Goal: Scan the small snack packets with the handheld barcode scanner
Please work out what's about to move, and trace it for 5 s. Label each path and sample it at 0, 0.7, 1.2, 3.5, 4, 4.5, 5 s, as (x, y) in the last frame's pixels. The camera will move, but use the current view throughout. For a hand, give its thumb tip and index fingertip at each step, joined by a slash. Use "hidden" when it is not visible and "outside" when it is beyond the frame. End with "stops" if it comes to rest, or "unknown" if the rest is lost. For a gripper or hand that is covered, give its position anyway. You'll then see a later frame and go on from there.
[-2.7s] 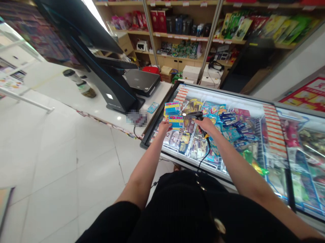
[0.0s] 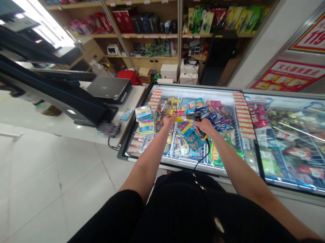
black handheld barcode scanner: (196, 117) (171, 119) (164, 119) (199, 118) (197, 118) (184, 118) (166, 118)
yellow and pink packet: (179, 116) (157, 124) (150, 125) (147, 125) (147, 125) (147, 125) hidden
blue and yellow packet: (186, 128) hidden hidden hidden (179, 118) (169, 120) (149, 124)
left hand: (176, 117)/(175, 116) (154, 125)/(153, 125) (146, 127)/(143, 126) unknown
right hand: (192, 123)/(196, 127) (170, 125)/(173, 128) (163, 125)/(166, 128) (196, 124)/(199, 128) (193, 124)/(197, 128) (181, 123)/(186, 128) (165, 125)/(169, 129)

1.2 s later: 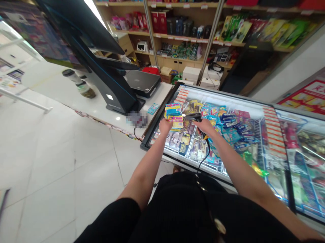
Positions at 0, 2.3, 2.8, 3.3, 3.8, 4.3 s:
black handheld barcode scanner: (196, 118) (231, 124) (228, 123) (216, 122) (199, 118) (198, 117)
blue and yellow packet: hidden hidden (207, 120) (198, 120) (179, 120) (175, 121)
right hand: (193, 124)/(196, 128) (226, 129)/(229, 134) (223, 128)/(227, 133) (212, 126)/(217, 131) (196, 124)/(200, 129) (195, 124)/(198, 127)

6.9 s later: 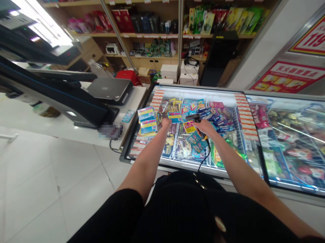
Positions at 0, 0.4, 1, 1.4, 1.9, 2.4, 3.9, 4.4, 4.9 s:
black handheld barcode scanner: (196, 119) (193, 117) (198, 118) (206, 120) (212, 121) (211, 121) (196, 119) (204, 121) (211, 121)
yellow and pink packet: (189, 127) (189, 127) (189, 127) (192, 126) (193, 123) (193, 121) hidden (167, 119) (167, 119)
right hand: (191, 124)/(196, 129) (189, 122)/(193, 127) (195, 123)/(198, 128) (203, 125)/(205, 129) (209, 127)/(211, 129) (208, 126)/(211, 130) (193, 124)/(196, 129) (199, 126)/(202, 130) (206, 127)/(208, 129)

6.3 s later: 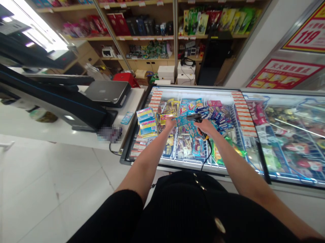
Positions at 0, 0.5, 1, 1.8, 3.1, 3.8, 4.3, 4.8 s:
black handheld barcode scanner: (196, 119) (194, 119) (191, 120) (190, 119) (203, 118) (197, 119) (190, 119) (189, 120)
teal patterned packet: (182, 121) (181, 122) (178, 122) hidden (167, 129) stops
teal patterned packet: hidden hidden hidden hidden (188, 123) (183, 122) (177, 124) (171, 128)
right hand: (193, 124)/(197, 128) (191, 125)/(195, 129) (187, 125)/(193, 129) (187, 125)/(191, 128) (199, 123)/(203, 126) (194, 124)/(198, 128) (187, 126)/(191, 130) (185, 127)/(189, 130)

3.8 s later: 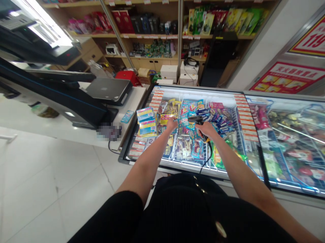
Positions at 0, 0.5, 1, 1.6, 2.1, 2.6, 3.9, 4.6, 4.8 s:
black handheld barcode scanner: (198, 121) (190, 121) (189, 122) (205, 125) (215, 126) (207, 123) (189, 120) (207, 123) (214, 124)
teal patterned packet: (183, 124) (177, 125) (171, 129) (170, 128) (170, 128) (170, 128) hidden hidden hidden
teal patterned packet: hidden hidden hidden hidden (198, 133) (191, 124) (173, 128) (169, 129) (169, 129)
left hand: (176, 123)/(177, 121) (172, 125)/(171, 123) (170, 128)/(167, 126) (185, 129)/(183, 126) (195, 135)/(190, 129) (183, 124)/(184, 122) (169, 127)/(164, 122) (190, 130)/(187, 128) (198, 135)/(194, 130)
right hand: (194, 126)/(198, 131) (187, 127)/(191, 132) (185, 128)/(189, 132) (200, 130)/(203, 133) (209, 131)/(212, 133) (204, 128)/(206, 132) (186, 126)/(189, 129) (203, 128)/(206, 132) (209, 130)/(212, 133)

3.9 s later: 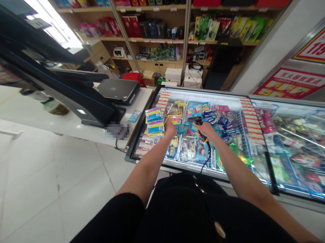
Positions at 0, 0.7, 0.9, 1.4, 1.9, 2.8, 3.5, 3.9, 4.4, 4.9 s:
black handheld barcode scanner: (197, 121) (215, 124) (221, 126) (222, 125) (215, 124) (198, 121) (202, 122) (220, 125) (228, 128) (224, 128)
teal patterned packet: hidden hidden (206, 136) (204, 129) (197, 127) (179, 126) (174, 127) stops
teal patterned packet: hidden hidden hidden hidden hidden hidden hidden (214, 139) (215, 134) (210, 127)
left hand: (176, 128)/(171, 122) (196, 131)/(193, 129) (204, 136)/(200, 132) (202, 129)/(199, 128) (194, 125)/(191, 124) (177, 126)/(174, 122) (185, 126)/(182, 122) (208, 137)/(202, 133) (209, 138)/(205, 132) (201, 127)/(201, 125)
right hand: (194, 127)/(197, 130) (210, 129)/(213, 133) (217, 131)/(220, 134) (218, 131)/(222, 134) (211, 129)/(214, 133) (196, 128)/(199, 132) (200, 128)/(203, 132) (216, 131)/(219, 134) (223, 133)/(226, 137) (220, 133)/(224, 138)

